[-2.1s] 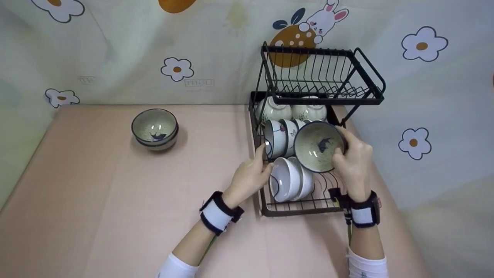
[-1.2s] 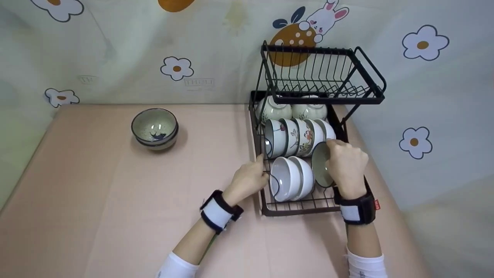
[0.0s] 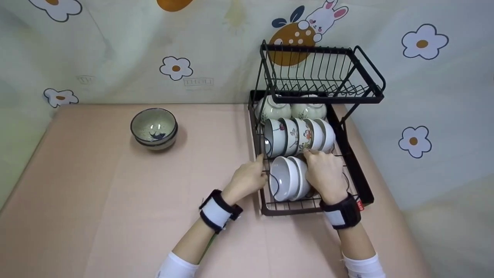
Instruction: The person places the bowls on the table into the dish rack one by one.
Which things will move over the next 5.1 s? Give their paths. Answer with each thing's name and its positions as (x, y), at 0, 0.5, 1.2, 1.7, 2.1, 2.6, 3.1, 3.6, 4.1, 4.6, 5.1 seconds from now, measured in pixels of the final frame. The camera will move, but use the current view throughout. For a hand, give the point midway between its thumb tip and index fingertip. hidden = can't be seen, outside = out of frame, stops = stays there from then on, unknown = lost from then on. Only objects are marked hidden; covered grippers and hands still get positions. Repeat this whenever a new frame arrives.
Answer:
speckled green bowl with blue motif: (154, 127) (154, 127) (154, 127) (154, 126) (153, 126) (152, 121) (180, 114) (225, 126) (271, 146) (287, 153) (295, 153)
left hand: (260, 166) (255, 159) (174, 132) (137, 137) (143, 138) (139, 132) (160, 122) (204, 128) (249, 142) (265, 146) (273, 149)
right hand: (308, 159) (305, 160) (300, 154) (297, 155) (298, 156) (297, 156) (296, 154) (298, 150) (296, 147) (300, 150) (310, 148)

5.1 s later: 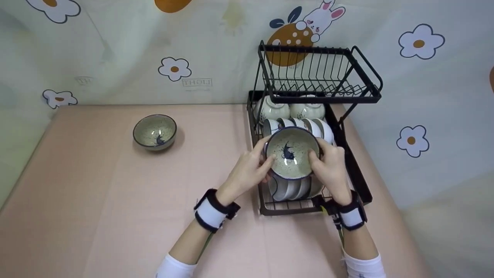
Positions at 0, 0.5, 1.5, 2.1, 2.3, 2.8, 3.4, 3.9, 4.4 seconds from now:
speckled green bowl with blue motif: (293, 153) (324, 144) (331, 164) (322, 167) (321, 170) (322, 174) stops
left hand: (272, 148) (263, 159) (261, 168) (261, 168) (261, 168) (261, 168) (248, 157) (188, 139) (166, 140)
right hand: (308, 148) (343, 136) (340, 149) (326, 157) (323, 157) (322, 164) (313, 153) (302, 153) (295, 155)

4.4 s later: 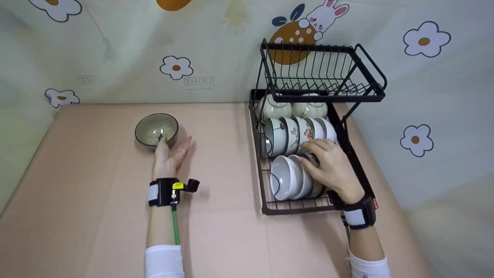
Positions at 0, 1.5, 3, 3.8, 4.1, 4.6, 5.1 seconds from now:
speckled green bowl with blue motif: (157, 131) (252, 136) (274, 146) (324, 130) (342, 132) (350, 142) hidden
left hand: (167, 139) (233, 140) (256, 147) (260, 162) stops
right hand: (297, 154) (280, 142) (288, 138) (345, 127) (363, 132) (370, 141) unknown

